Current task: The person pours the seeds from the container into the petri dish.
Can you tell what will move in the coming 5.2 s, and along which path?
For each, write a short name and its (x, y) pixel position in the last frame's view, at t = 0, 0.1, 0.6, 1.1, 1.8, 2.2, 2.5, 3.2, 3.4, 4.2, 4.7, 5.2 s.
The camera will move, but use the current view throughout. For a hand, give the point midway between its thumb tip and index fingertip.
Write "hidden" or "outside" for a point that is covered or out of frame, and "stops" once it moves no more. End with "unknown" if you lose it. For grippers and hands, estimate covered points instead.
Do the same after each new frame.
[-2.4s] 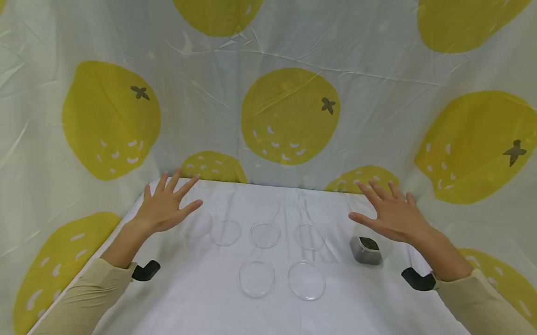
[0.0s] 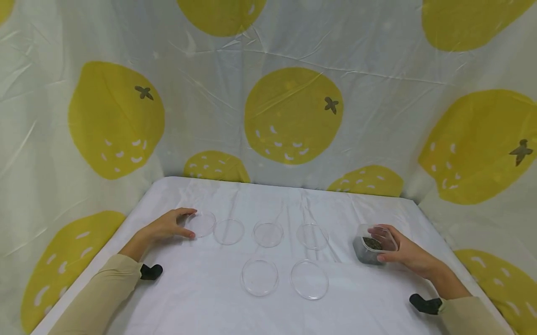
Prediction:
clear plastic seed container: (372, 245) (372, 245) (372, 241) (369, 231) (362, 219) (353, 213) (344, 208) (320, 201) (313, 199) (285, 194) (265, 192) (248, 192)
right hand: (383, 243) (383, 243) (382, 238) (378, 227) (370, 216) (361, 209) (351, 205) (327, 197) (320, 196) (291, 191) (270, 189) (253, 191)

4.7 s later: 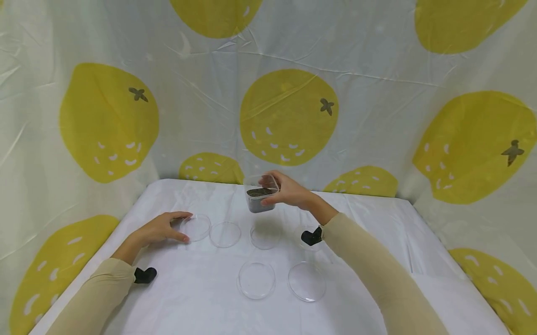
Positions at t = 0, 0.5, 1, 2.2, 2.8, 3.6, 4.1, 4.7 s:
clear plastic seed container: (261, 194) (244, 194) (233, 194) (207, 202) (203, 205) (200, 207) stops
right hand: (266, 191) (249, 192) (237, 195) (212, 202) (209, 203) (206, 206) (204, 208) (204, 210)

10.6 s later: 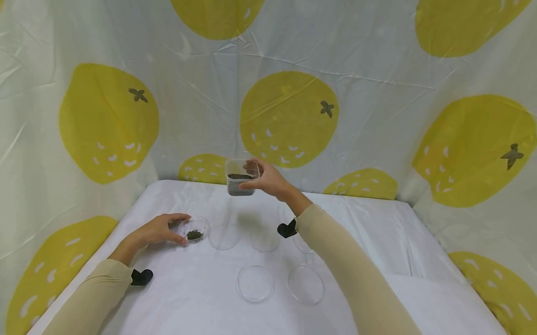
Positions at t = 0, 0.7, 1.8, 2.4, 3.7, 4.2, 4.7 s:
clear plastic seed container: (242, 178) (280, 178) (353, 210) (371, 238) (368, 242) stops
right hand: (247, 175) (284, 175) (358, 208) (377, 232) (382, 232) (381, 218) (368, 204)

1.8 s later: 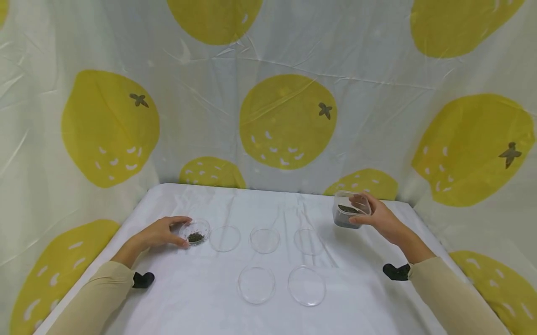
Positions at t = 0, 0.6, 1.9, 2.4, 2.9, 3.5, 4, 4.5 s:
clear plastic seed container: (350, 210) (368, 238) stops
right hand: (357, 209) (376, 232) (382, 232) (380, 218) (367, 205) (339, 195) (314, 194) (286, 195)

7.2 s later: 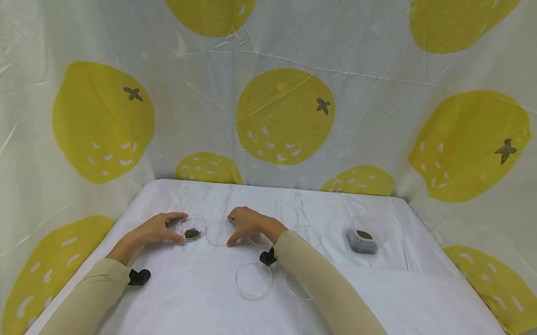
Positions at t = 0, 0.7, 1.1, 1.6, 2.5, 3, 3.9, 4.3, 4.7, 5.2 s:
clear petri dish lid: (222, 234) (221, 230) (216, 219) (209, 214) (197, 217) (195, 222) (194, 227) stops
right hand: (232, 232) (230, 227) (224, 218) (219, 218) (201, 216) (197, 220) (194, 225) stops

